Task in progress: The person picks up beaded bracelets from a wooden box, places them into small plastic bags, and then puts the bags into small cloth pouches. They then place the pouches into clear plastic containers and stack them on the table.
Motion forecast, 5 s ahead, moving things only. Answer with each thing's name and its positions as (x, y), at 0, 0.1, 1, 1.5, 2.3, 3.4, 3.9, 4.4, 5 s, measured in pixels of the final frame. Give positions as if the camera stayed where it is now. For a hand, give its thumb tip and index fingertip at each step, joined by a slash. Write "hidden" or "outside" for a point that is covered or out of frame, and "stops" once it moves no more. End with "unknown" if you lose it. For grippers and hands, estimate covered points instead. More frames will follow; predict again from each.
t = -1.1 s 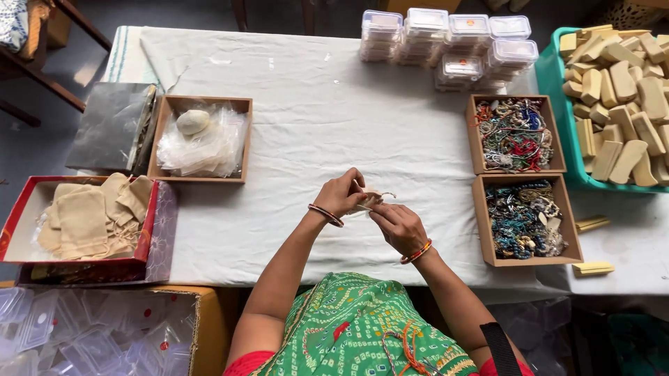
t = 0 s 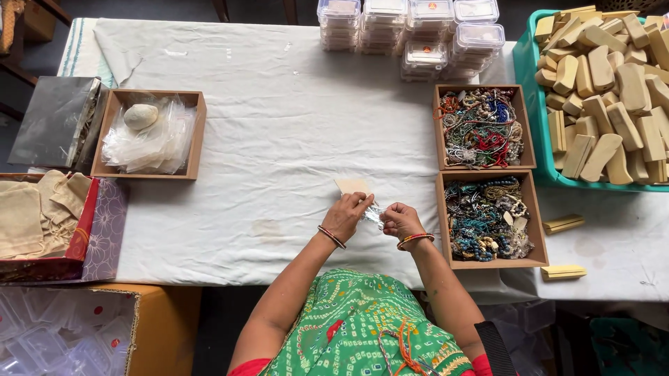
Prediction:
beige cloth pouch: (352, 189) (360, 191) (364, 193) (360, 199) (355, 203) (360, 213) (360, 211) (359, 212) (360, 222)
left hand: (353, 212)/(371, 195) (354, 213)/(371, 199) (363, 218)/(373, 202) (352, 223)/(356, 212) (355, 233)/(352, 225) (345, 233)/(348, 233) (348, 229)/(351, 223) (361, 243)/(362, 218) (352, 222)/(358, 210)
right hand: (382, 213)/(387, 213) (381, 215)/(386, 215) (373, 209)/(382, 212) (364, 215)/(372, 202) (358, 237)/(356, 210) (377, 235)/(369, 231) (366, 246)/(358, 233) (367, 234)/(358, 231) (367, 221)/(364, 216)

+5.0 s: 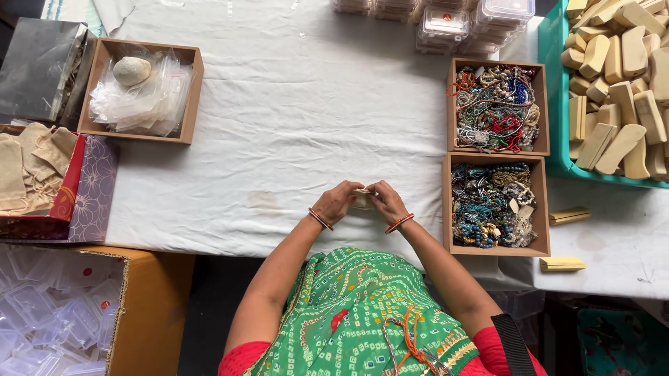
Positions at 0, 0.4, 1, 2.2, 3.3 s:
beige cloth pouch: (362, 197) (361, 190) (339, 192) (324, 171) (287, 207)
clear plastic container: hidden hidden hidden (19, 298) (298, 198)
left hand: (353, 197)/(361, 185) (353, 186)/(358, 173) (336, 187)/(334, 177) (39, 295)/outside (308, 173)/(312, 177)
right hand: (369, 197)/(366, 191) (365, 190)/(365, 180) (337, 200)/(339, 184) (322, 163)/(325, 161) (293, 209)/(286, 204)

